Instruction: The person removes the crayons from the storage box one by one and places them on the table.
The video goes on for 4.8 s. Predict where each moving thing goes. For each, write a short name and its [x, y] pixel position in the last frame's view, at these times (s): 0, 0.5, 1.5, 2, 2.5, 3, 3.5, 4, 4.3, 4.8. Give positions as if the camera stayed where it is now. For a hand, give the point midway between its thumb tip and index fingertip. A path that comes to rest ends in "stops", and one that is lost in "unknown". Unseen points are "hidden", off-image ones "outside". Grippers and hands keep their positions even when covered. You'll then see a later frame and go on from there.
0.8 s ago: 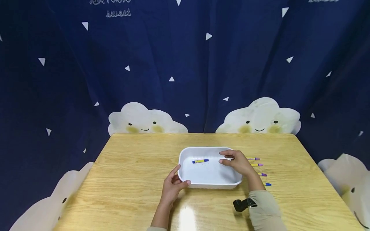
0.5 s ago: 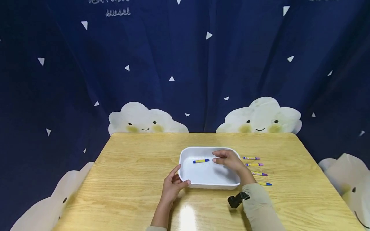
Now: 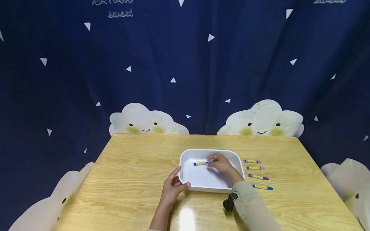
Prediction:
blue crayon with yellow wrapper: [201, 164] [201, 164] [200, 166] [203, 167] [212, 168] [224, 172] [244, 179] [260, 191] [267, 197] [264, 197]
right hand: [209, 162] [204, 166] [206, 165] [210, 167] [219, 169] [232, 172] [252, 179] [269, 191] [275, 197] [272, 197]

